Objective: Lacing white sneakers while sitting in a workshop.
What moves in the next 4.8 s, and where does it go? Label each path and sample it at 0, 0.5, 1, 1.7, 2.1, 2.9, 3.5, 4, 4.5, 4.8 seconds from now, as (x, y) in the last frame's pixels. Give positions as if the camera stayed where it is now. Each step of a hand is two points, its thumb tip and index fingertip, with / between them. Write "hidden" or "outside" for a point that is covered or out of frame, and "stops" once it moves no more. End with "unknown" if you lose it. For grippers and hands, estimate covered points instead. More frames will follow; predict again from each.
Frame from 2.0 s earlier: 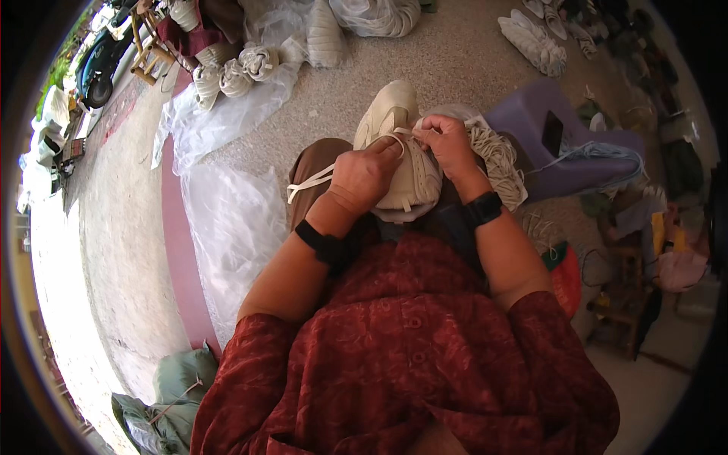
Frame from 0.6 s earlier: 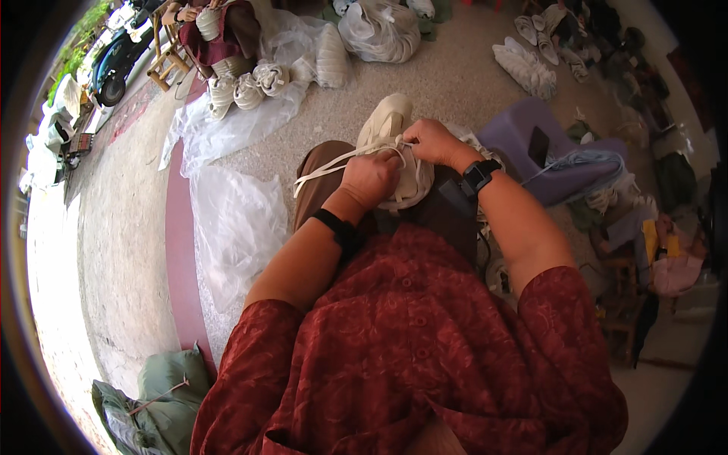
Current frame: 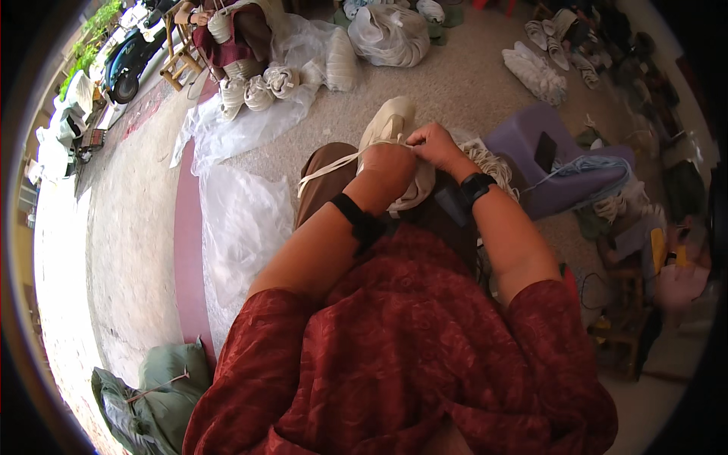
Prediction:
cream white sneaker: (395, 148) (387, 153) (377, 156) (372, 155) (383, 155) (389, 156) (394, 155) (386, 156) (386, 151) (393, 151)
flat white shoelace: (370, 149) (368, 151) (357, 154) (347, 162) (345, 152) (384, 139) (385, 136) (382, 148) stops
left hand: (403, 170)/(398, 169) (371, 195)/(369, 198) (374, 188)/(371, 189) (304, 186)/(305, 187) (328, 154)/(327, 156) (382, 139)/(378, 137) (382, 153)/(378, 150) (372, 152)/(381, 147) (370, 152)/(374, 149) (366, 156)/(369, 152)
right hand: (413, 149)/(406, 146) (403, 206)/(400, 203) (369, 179)/(368, 190) (372, 184)/(373, 180) (398, 159)/(388, 146) (399, 156)/(391, 137) (392, 139)/(395, 143) (392, 153)/(394, 151) (385, 154)/(389, 153) (380, 159)/(384, 160)

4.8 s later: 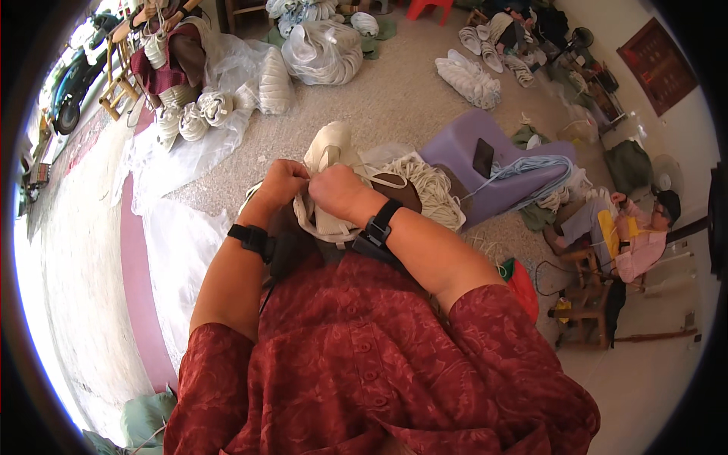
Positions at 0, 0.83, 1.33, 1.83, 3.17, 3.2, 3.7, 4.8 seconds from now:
cream white sneaker: (332, 179) (343, 211) (343, 211) (334, 198) (329, 177) (333, 177) (329, 171) (334, 177)
flat white shoelace: (315, 177) (384, 201) (342, 158) (341, 169) (323, 317) (330, 317) (333, 296) (331, 294)
left hand: (305, 186)/(308, 181) (358, 213)/(362, 202) (340, 139)/(331, 143) (318, 164)/(321, 163) (354, 219)/(346, 223) (353, 219)/(342, 223) (356, 222)/(338, 225) (357, 226)/(347, 227)
right hand: (320, 189)/(324, 188) (400, 202)/(381, 221) (353, 150)/(335, 164) (343, 142)/(343, 167) (283, 111)/(296, 99) (295, 116)/(305, 104) (348, 171)/(349, 168) (342, 164)/(347, 168)

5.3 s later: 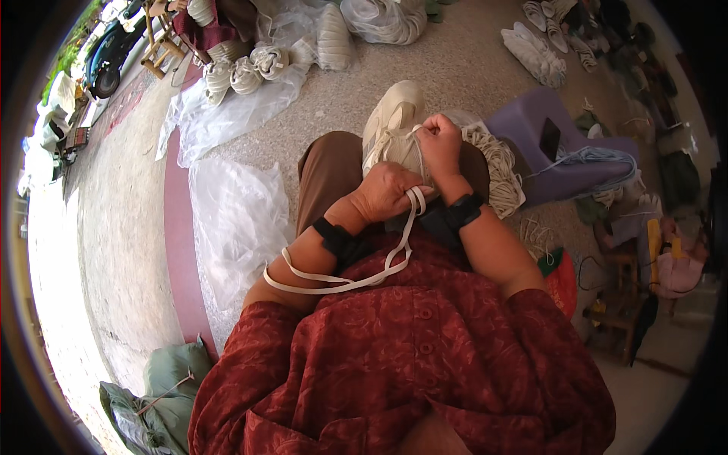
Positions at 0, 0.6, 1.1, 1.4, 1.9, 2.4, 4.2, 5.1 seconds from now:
flat white shoelace: (390, 265) (386, 261) (373, 280) (372, 284) (399, 144) (401, 142) (402, 141) (400, 137)
left hand: (427, 192)/(409, 192) (443, 197)/(425, 197) (459, 235)/(436, 229) (445, 230)/(436, 216) (171, 223)/(189, 239) (338, 149)/(331, 141) (175, 269)/(175, 280) (356, 137)/(355, 141)
right hand: (420, 129)/(423, 130) (385, 130)/(410, 138) (396, 112)/(413, 116) (407, 184)/(410, 174) (543, 176)/(542, 184) (444, 161)/(437, 141) (588, 224)/(591, 228) (434, 132)/(440, 141)

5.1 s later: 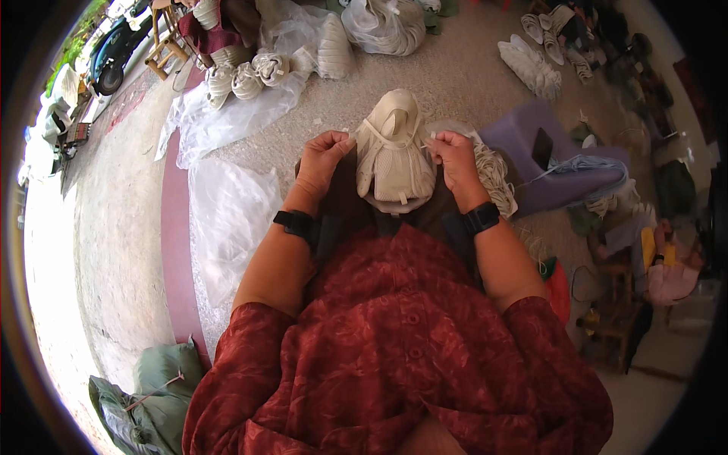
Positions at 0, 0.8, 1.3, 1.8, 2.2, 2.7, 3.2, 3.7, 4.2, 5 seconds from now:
flat white shoelace: (395, 142) (388, 143) (389, 141) (389, 143) (388, 142) (386, 143) (377, 145) (379, 145) (429, 163) (396, 149)
left hand: (352, 142)/(351, 146) (365, 142)/(361, 148) (371, 147)/(367, 147) (377, 146)/(373, 141) (377, 142)/(378, 139) (376, 142)/(368, 144) (368, 152)/(367, 144) (365, 155)/(363, 149) (394, 160)/(394, 158) (322, 158)/(323, 150)
right hand: (427, 139)/(433, 147) (413, 154)/(415, 153) (414, 154)/(411, 150) (381, 194)/(388, 191) (395, 152)/(390, 149) (394, 146)/(390, 141) (379, 152)/(385, 149) (380, 178)/(382, 179) (456, 184)/(451, 191) (435, 158)/(438, 150)

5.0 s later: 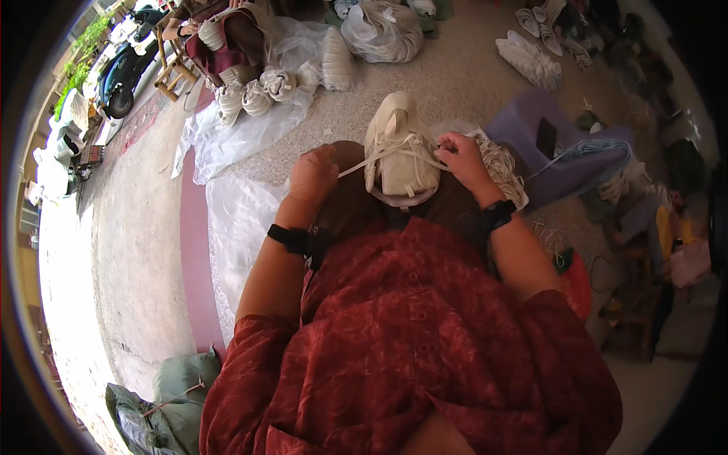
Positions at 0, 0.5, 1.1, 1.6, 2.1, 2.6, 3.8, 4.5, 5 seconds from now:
flat white shoelace: (399, 148) (398, 147) (396, 147) (399, 149) (414, 151) (401, 152) (400, 151) (398, 144) (395, 145)
left hand: (331, 162)/(331, 155) (378, 141)/(379, 145) (375, 138)/(374, 142) (376, 150)/(374, 155) (388, 157)/(372, 145) (333, 183)/(324, 188) (170, 273)/(168, 278) (377, 152)/(376, 155) (375, 150)/(374, 153)
right hand: (437, 153)/(439, 145) (415, 143)/(421, 149) (412, 147)/(425, 155) (421, 154)/(427, 150) (500, 161)/(507, 155) (494, 162)/(499, 157) (654, 233)/(655, 230) (415, 151)/(417, 154) (418, 143)/(418, 143)

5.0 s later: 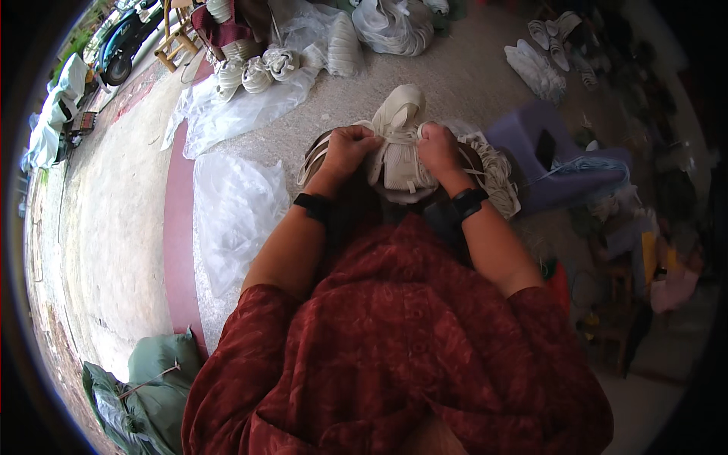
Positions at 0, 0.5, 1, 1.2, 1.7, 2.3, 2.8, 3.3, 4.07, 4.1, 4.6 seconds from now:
flat white shoelace: (399, 138) (398, 137) (403, 138) (406, 137) (390, 141) (423, 151) (402, 141) (409, 144) (418, 142) (418, 141) (409, 143)
left hand: (379, 140)/(377, 144) (381, 142)/(378, 140) (392, 152)/(382, 151) (390, 152)/(386, 151) (381, 147)/(383, 145) (420, 162)/(422, 152) (395, 155)/(392, 156) (400, 156)/(398, 151) (412, 146)/(416, 140) (413, 147)/(417, 142) (360, 120)/(366, 122)
right hand: (423, 139)/(423, 139) (419, 157)/(422, 151) (428, 150)/(429, 150) (431, 148)/(434, 148) (392, 150)/(397, 147) (436, 160)/(439, 159) (415, 160)/(416, 160) (422, 141)/(426, 145) (409, 149)/(410, 146) (409, 147)/(409, 145) (466, 134)/(460, 142)

